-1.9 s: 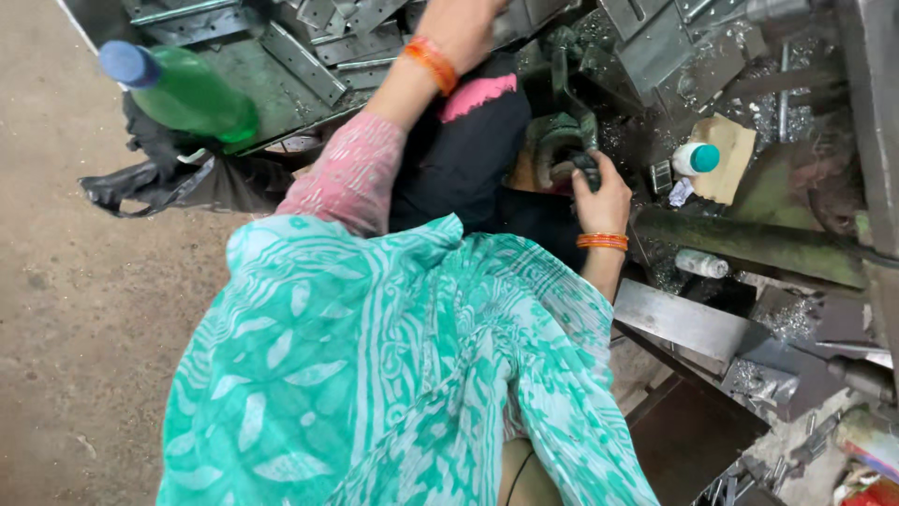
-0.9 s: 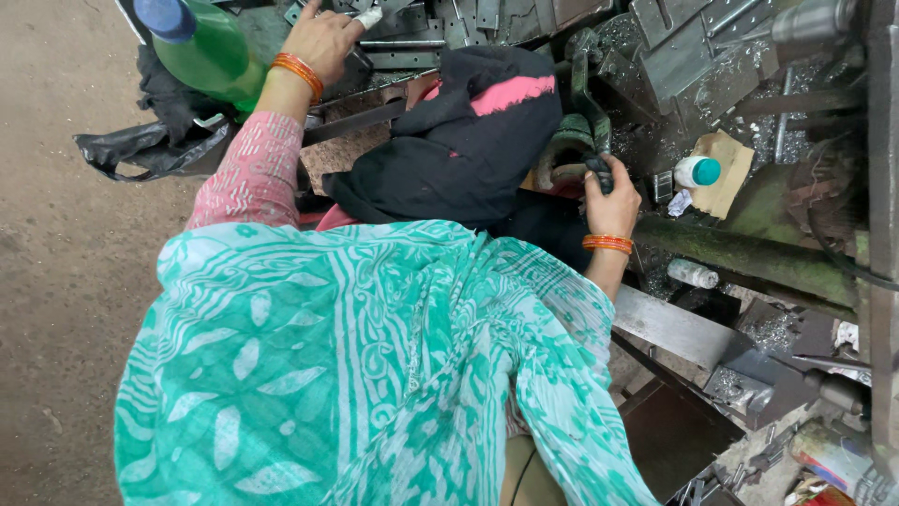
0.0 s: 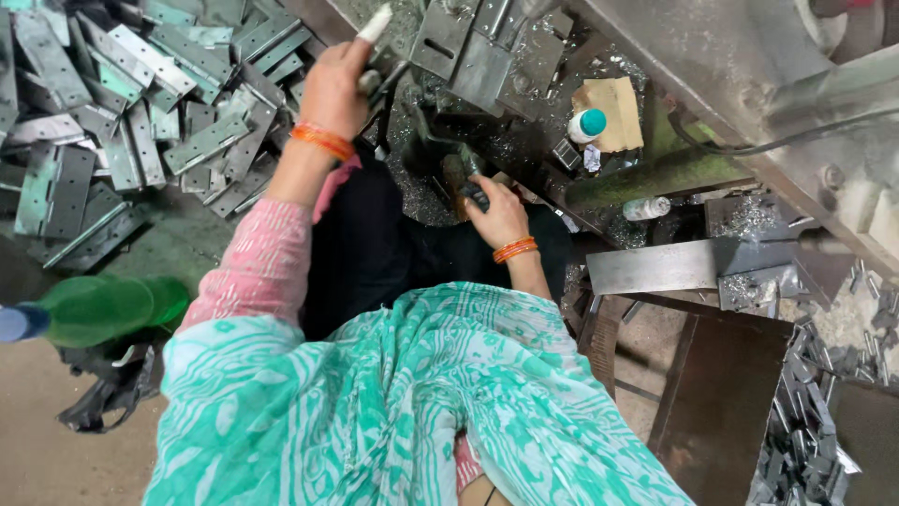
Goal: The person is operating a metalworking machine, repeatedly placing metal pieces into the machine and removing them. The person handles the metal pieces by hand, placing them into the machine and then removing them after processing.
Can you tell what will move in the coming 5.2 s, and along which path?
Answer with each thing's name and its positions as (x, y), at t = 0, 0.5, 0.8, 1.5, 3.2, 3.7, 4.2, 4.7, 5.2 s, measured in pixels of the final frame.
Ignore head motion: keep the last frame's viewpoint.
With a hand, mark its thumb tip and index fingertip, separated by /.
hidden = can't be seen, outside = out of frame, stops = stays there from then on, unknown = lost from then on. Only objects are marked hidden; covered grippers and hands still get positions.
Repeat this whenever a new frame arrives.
machine lever with black grip: (475, 191) (475, 200) (473, 201) (475, 207) (474, 213) (470, 211) (466, 193) (479, 187) (491, 220)
steel butt hinge: (382, 82) (480, 76) (490, 69) (495, 62) (501, 48) (500, 43) (480, 72) (484, 89) (527, 86)
left hand: (367, 79)/(369, 45) (469, 106)/(459, 71) (467, 129)/(471, 94) (476, 99)/(473, 86) (494, 59)/(492, 54) (489, 61)/(486, 56) (468, 119)/(467, 101) (468, 102)/(472, 84) (486, 68)/(486, 51)
right hand: (467, 202)/(474, 179) (464, 213)/(475, 186) (471, 219)/(480, 190) (474, 223)/(480, 202) (466, 227)/(477, 201) (465, 226)/(472, 202) (467, 211)/(471, 190) (468, 194)/(483, 168) (542, 110)/(553, 106)

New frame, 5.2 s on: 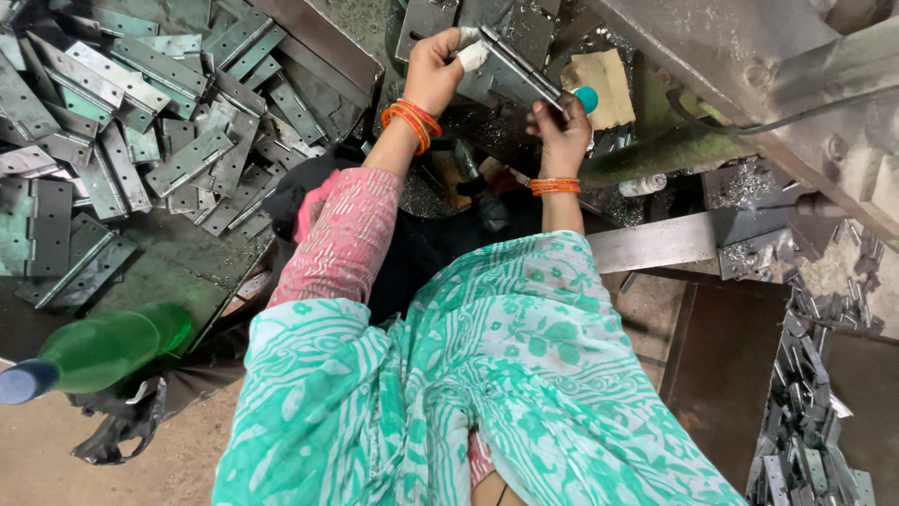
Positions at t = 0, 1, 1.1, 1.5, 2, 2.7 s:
machine lever with black grip: (490, 211) (471, 189) (470, 194) (460, 215) (469, 208) (461, 220)
steel butt hinge: (517, 70) (476, 48) stops
left hand: (472, 54)/(470, 36) (457, 94)/(460, 71) (452, 93)/(460, 73) (458, 90)/(460, 69) (469, 67)/(466, 57) (468, 68)/(465, 59)
right hand: (534, 95)/(545, 90) (467, 205)/(478, 172) (466, 215)/(475, 181) (453, 226)/(462, 194) (462, 219)/(468, 191) (453, 227)/(457, 199)

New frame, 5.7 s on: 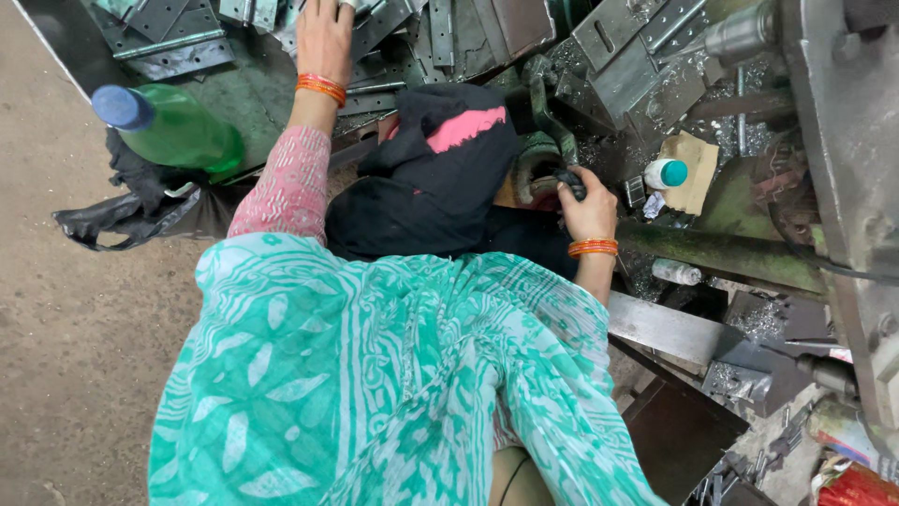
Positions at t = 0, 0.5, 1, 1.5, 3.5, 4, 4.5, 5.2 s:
machine lever with black grip: (570, 183) (558, 177) (546, 180) (512, 209) (524, 206) (512, 215) (536, 195) (541, 187)
steel butt hinge: (351, 14) outside (611, 66) (625, 64) (615, 72) hidden hidden (612, 79)
left hand: (340, 30)/(349, 2) outside (558, 124)/(596, 92) (567, 105)/(609, 84) (607, 79)/(614, 68) unknown
right hand: (560, 184)/(573, 168) (545, 184)/(558, 168) (530, 188)/(547, 172) (500, 214)/(523, 192) (510, 214)/(531, 191) (499, 215)/(522, 194) (523, 207)/(541, 185) (530, 193)/(546, 174)

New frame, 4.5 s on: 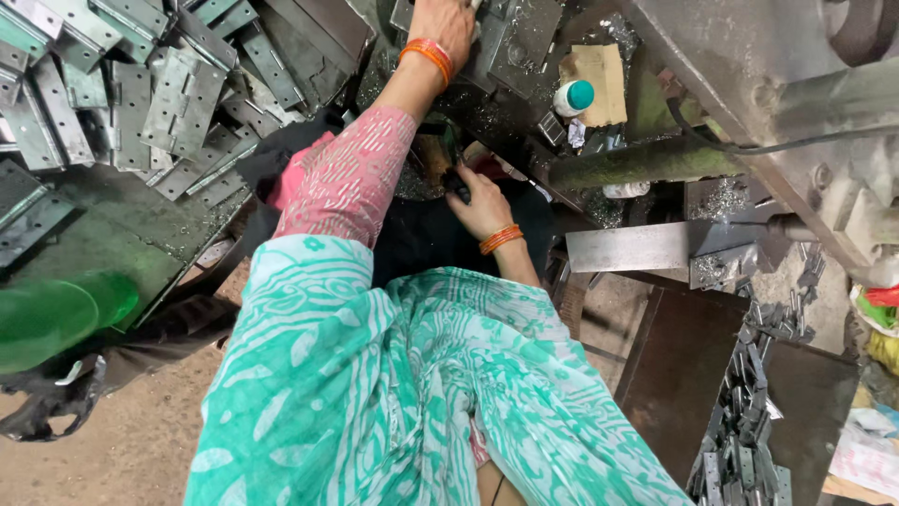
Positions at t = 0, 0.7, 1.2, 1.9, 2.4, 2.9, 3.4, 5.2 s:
machine lever with black grip: (455, 183) (455, 173) (480, 197) (480, 197) (446, 200) (448, 206) (460, 174) (469, 167)
steel butt hinge: hidden (472, 37) (503, 66) (473, 28) (480, 28) (484, 21) (480, 7) hidden
right hand: (450, 198)/(458, 168) (449, 182)/(457, 155) (511, 95)/(534, 69) (466, 149)/(474, 114) (440, 210)/(448, 180) (443, 209)/(451, 178) (455, 188)/(464, 163) (465, 173)/(468, 146)

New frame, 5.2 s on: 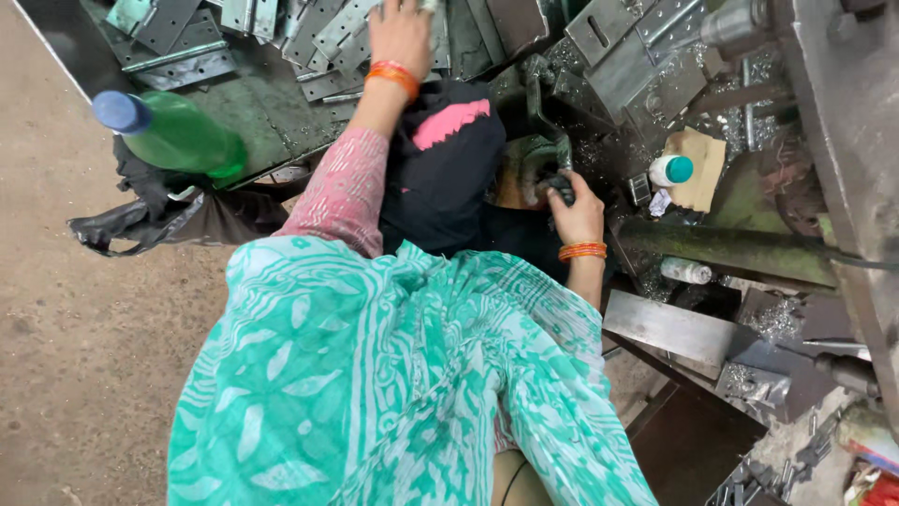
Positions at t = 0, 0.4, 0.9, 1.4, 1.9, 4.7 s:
machine lever with black grip: (559, 187) (558, 188) (548, 186) (538, 195) (512, 215) (538, 196)
steel butt hinge: (346, 31) (357, 11) (579, 32) (602, 82) (614, 79) (625, 71)
left hand: (427, 29)/(430, 5) (355, 30)/(360, 1) (567, 12)/outside (565, 129)/(574, 94) (570, 104)/(590, 83) (606, 73)/(610, 64)
right hand: (551, 191)/(564, 170) (551, 192)/(562, 173) (536, 195)/(549, 175) (527, 204)/(544, 184) (501, 221)/(520, 197) (528, 209)/(543, 189)

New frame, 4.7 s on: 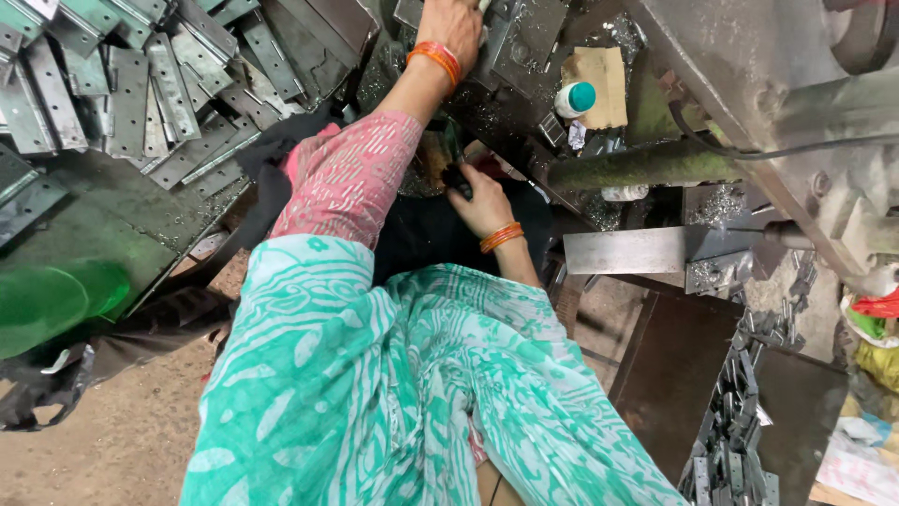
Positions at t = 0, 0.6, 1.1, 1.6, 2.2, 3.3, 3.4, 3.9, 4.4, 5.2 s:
machine lever with black grip: (455, 179) (454, 169) (477, 194) (477, 194) (477, 194) (454, 185) (458, 174) (442, 200) (459, 170) (457, 177)
steel butt hinge: (487, 20) (473, 32) (490, 68) (490, 45) (480, 60) (484, 22) (485, 24) (482, 22) (487, 5) (493, 8)
left hand: (470, 29)/(471, 17) (454, 75)/(450, 61) (461, 49)/(459, 31) (452, 26)/outside (465, 91)/(462, 35) (447, 58)/(470, 31) (448, 56)/(472, 30) (458, 76)/(461, 44) (470, 39)/(470, 20) (484, 22)/(483, 12)
right hand: (451, 194)/(459, 167) (449, 179)/(459, 154) (492, 122)/(520, 91) (524, 81)/(531, 63) (481, 111)/(488, 79) (448, 199)/(457, 168) (453, 190)/(462, 161) (431, 208)/(440, 179) (453, 185)/(463, 158) (451, 192)/(462, 167)

